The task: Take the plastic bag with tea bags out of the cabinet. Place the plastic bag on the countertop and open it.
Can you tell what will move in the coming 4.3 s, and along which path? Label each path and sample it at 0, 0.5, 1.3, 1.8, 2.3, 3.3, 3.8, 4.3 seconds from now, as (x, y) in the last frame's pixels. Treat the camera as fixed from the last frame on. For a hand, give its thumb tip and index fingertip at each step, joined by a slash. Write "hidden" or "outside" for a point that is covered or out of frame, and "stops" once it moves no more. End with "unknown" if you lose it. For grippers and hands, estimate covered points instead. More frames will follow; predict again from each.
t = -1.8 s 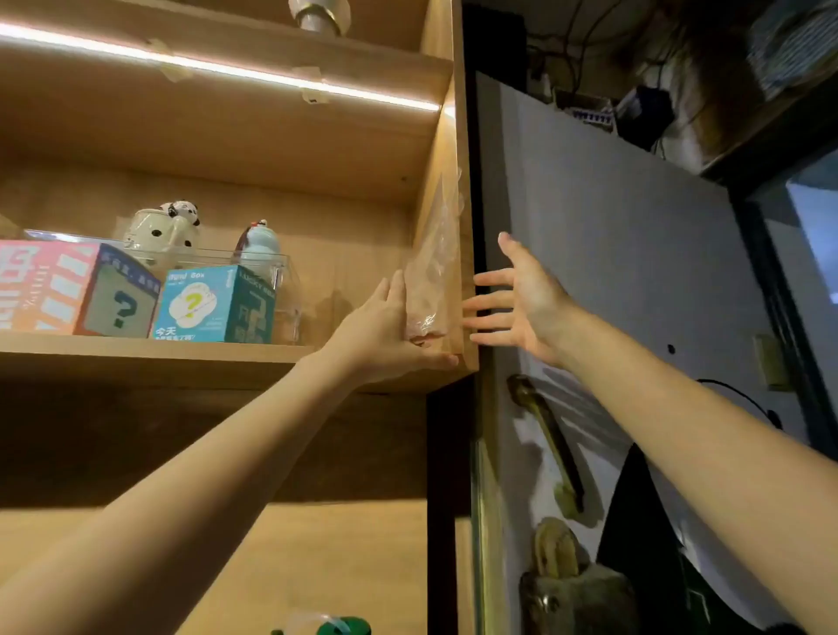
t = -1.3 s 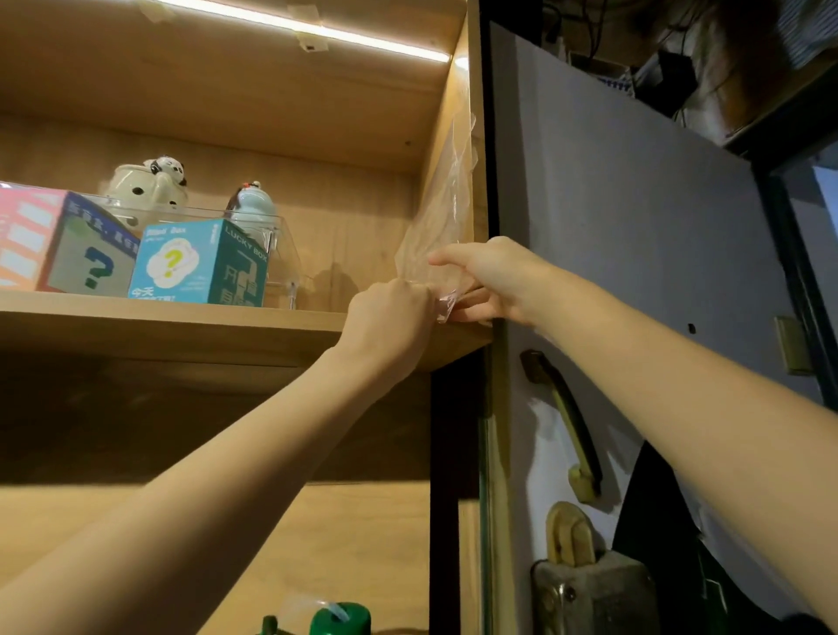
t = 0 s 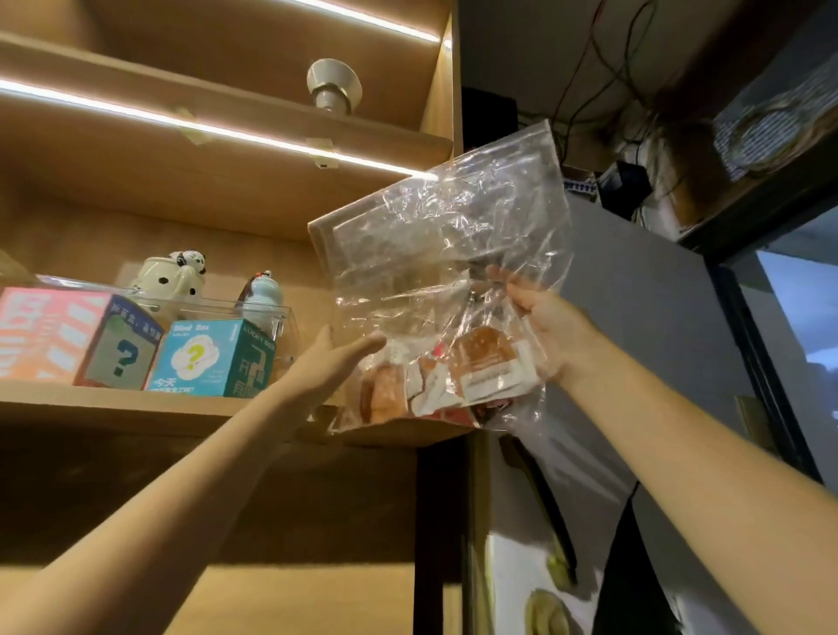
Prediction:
clear plastic bag: (443, 288) (433, 288) outside hidden hidden hidden hidden hidden
clear plastic bag: (465, 281) (476, 248) outside hidden hidden hidden hidden hidden
bunch of brown tea bags: (445, 373) (453, 376) outside hidden hidden hidden hidden hidden
bunch of red tea bags: (458, 412) (484, 409) hidden hidden hidden hidden hidden hidden
left hand: (391, 336)/(342, 325) (407, 329)/(391, 332) outside unknown
right hand: (498, 287)/(482, 273) (517, 276)/(499, 261) (517, 616)/(464, 595) unknown

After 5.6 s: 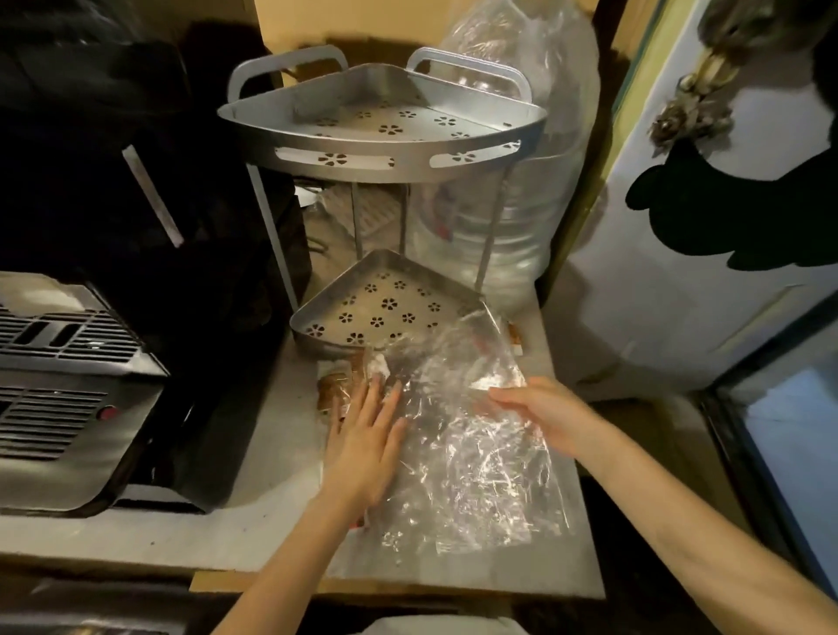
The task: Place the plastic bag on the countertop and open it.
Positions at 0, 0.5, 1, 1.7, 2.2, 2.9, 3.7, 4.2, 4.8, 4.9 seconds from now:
clear plastic bag: (445, 439) (425, 453) (457, 469) (468, 468) (469, 481) (467, 468) (465, 460) (495, 468) (477, 465) (462, 471)
bunch of brown tea bags: (343, 399) (341, 399) (385, 423) stops
left hand: (403, 414)/(395, 374) (392, 445)/(383, 416) (441, 438)/(431, 414) (496, 386)/(482, 349) (487, 395)/(470, 362) (492, 403)/(476, 363) (523, 479)/(518, 433) (518, 488)/(515, 440) (519, 469)/(510, 430) (493, 453)/(492, 424)
right hand: (484, 395)/(486, 396) (473, 432)/(470, 427) (523, 415)/(526, 394) (498, 373)/(488, 339) (497, 370)/(493, 365) (554, 366)/(551, 364) (507, 444)/(515, 447) (601, 443)/(596, 443) (587, 411)/(603, 373) (549, 398)/(554, 362)

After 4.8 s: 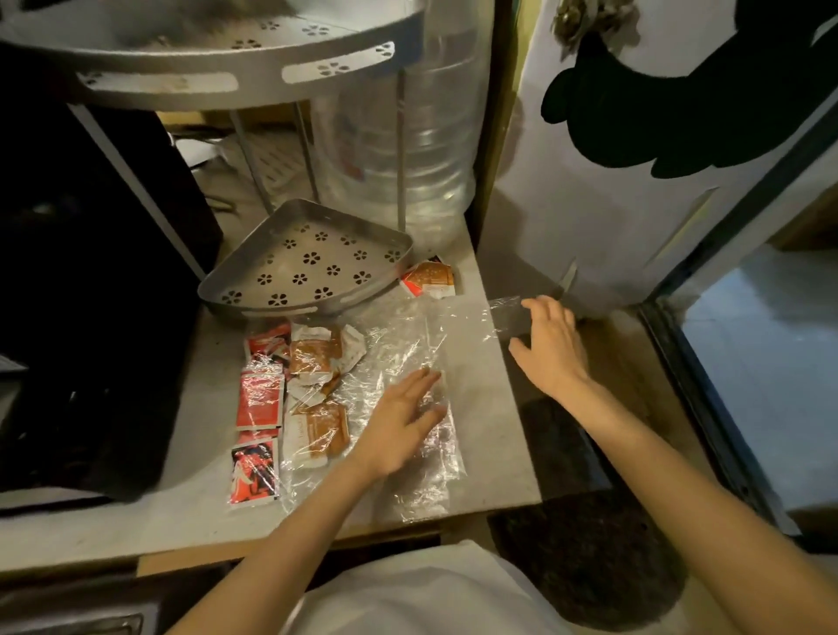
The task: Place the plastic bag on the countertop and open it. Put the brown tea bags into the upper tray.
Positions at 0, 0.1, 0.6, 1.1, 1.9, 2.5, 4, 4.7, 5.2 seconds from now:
clear plastic bag: (412, 406) (396, 414) (382, 428) (382, 427) (352, 396) (362, 386) outside outside outside
bunch of brown tea bags: (318, 393) (318, 393) (313, 389) (323, 389) (331, 330) (361, 316) hidden outside outside
left hand: (448, 402)/(441, 367) (420, 391)/(420, 364) (330, 437)/(274, 413) (323, 435)/(285, 413) (243, 333)/(295, 345) (325, 334)/(320, 334) unknown
right hand: (513, 336)/(526, 296) (474, 329)/(477, 293) (320, 379)/(317, 315) (325, 387)/(334, 326) (355, 329)/(359, 316) (370, 299)/(375, 302) outside outside outside

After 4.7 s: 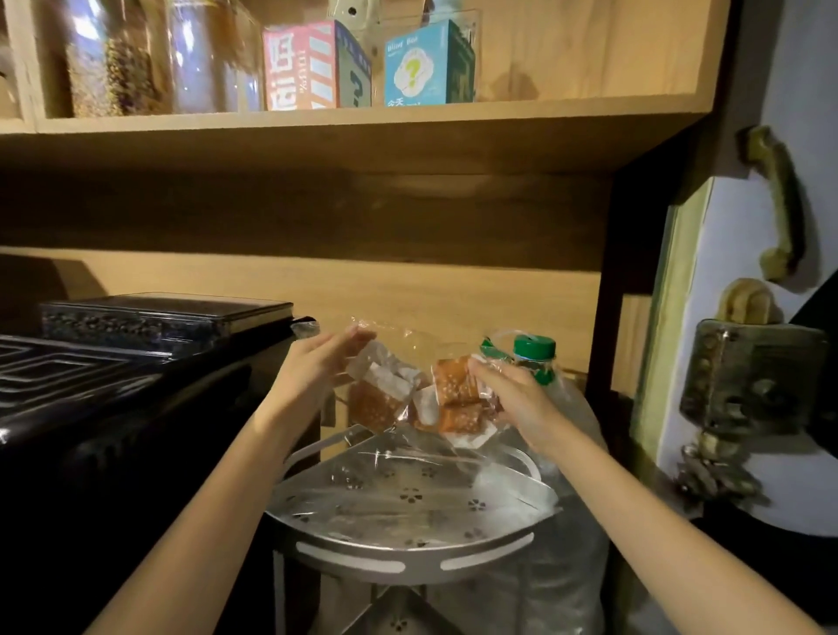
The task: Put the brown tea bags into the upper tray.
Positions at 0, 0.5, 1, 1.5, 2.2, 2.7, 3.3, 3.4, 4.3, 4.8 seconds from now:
clear plastic bag: (419, 439) (412, 418) (415, 428) (420, 355) (421, 285) (442, 282) (460, 345) (471, 394) outside outside
bunch of brown tea bags: (426, 395) (444, 461) (430, 466) (424, 469) (390, 516) stops
left hand: (359, 326)/(379, 334) (340, 300)/(352, 301) (348, 387)/(353, 390) (355, 318)/(356, 319) (353, 248)/(355, 248) (363, 308)/(375, 300) (357, 289)/(382, 251) (346, 302)/(382, 261) (374, 477)/(449, 487) outside
right hand: (466, 353)/(454, 358) (501, 309)/(476, 312) (480, 421)/(474, 384) (500, 351)/(489, 355) (483, 376)/(476, 348) (543, 298)/(525, 309) (593, 272)/(569, 273) (594, 286)/(570, 285) (609, 519)/(602, 494) outside

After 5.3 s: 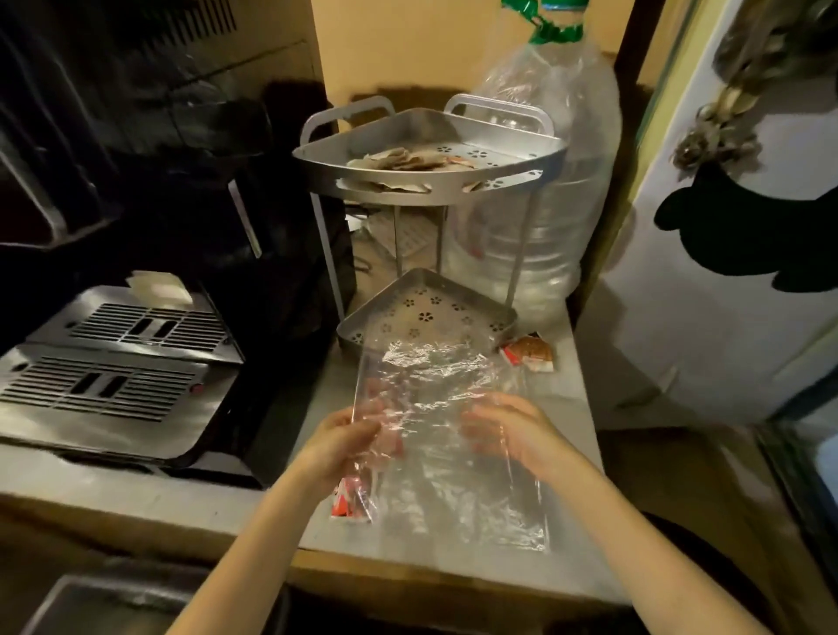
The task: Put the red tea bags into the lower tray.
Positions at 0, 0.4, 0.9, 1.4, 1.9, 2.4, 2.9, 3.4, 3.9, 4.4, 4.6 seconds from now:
clear plastic bag: (439, 426) (366, 443) (341, 454) (358, 460) (351, 466) (340, 457) stops
clear plastic bag: (458, 478) (458, 478) (458, 478) (457, 456) (469, 457) (483, 415) (499, 362) (469, 432) (469, 471) (472, 474) (475, 479)
bunch of red tea bags: (367, 458) (367, 458) (367, 458) (367, 458) (384, 431) (412, 448) (464, 374) (380, 437) (390, 447) (382, 444) (382, 444)
left hand: (383, 427)/(392, 416) (362, 421)/(348, 378) (365, 425)/(349, 397) (372, 420)/(355, 398) (388, 412)/(363, 386) (383, 429)/(362, 399) (420, 395)/(415, 396) (389, 403)/(393, 406) (387, 424)/(368, 400) (491, 414)/(482, 372) (490, 417)/(477, 380)
right hand: (469, 405)/(465, 397) (411, 427)/(422, 409) (410, 414)/(402, 417) (503, 431)/(525, 402) (497, 430)/(497, 432) (500, 369)/(490, 356) (481, 311)/(465, 292) (529, 402)/(517, 390) (515, 445)/(543, 397) (500, 403)/(498, 357) (499, 400)/(498, 355)

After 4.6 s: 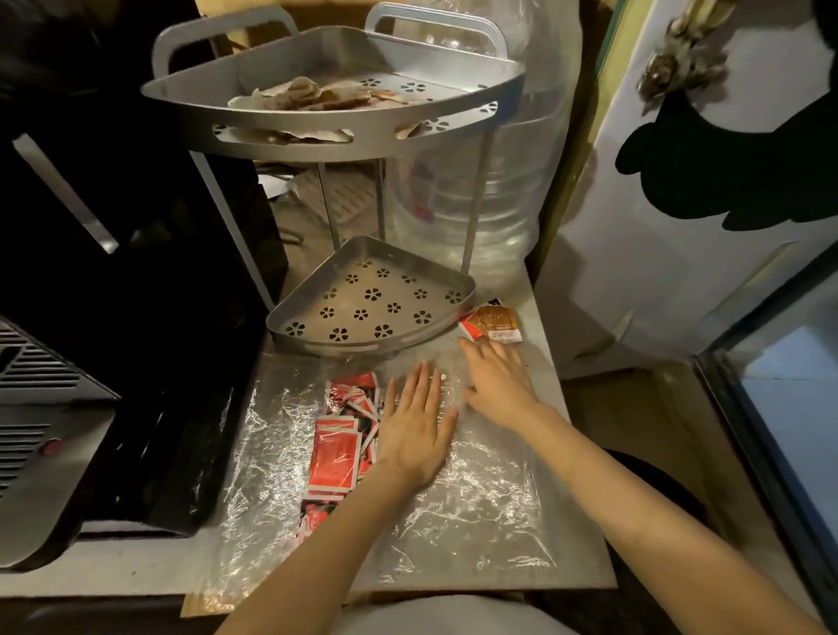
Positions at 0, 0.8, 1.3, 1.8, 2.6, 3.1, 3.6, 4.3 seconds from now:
clear plastic bag: (445, 478) (445, 470) (444, 469) (435, 468) (438, 463) (443, 455) (434, 466) (472, 456)
left hand: (456, 407)/(438, 362) (457, 404)/(434, 360) (464, 411)/(434, 362) (463, 386)/(437, 352) (452, 383)/(441, 345) (461, 406)/(459, 390) (504, 467)/(496, 420) (512, 486)/(498, 426)
right hand: (464, 380)/(459, 330) (464, 359)/(456, 343) (455, 364)/(451, 362) (463, 355)/(457, 358) (482, 346)/(480, 343) (541, 342)/(539, 339) (504, 417)/(521, 413) (589, 442)/(587, 429)

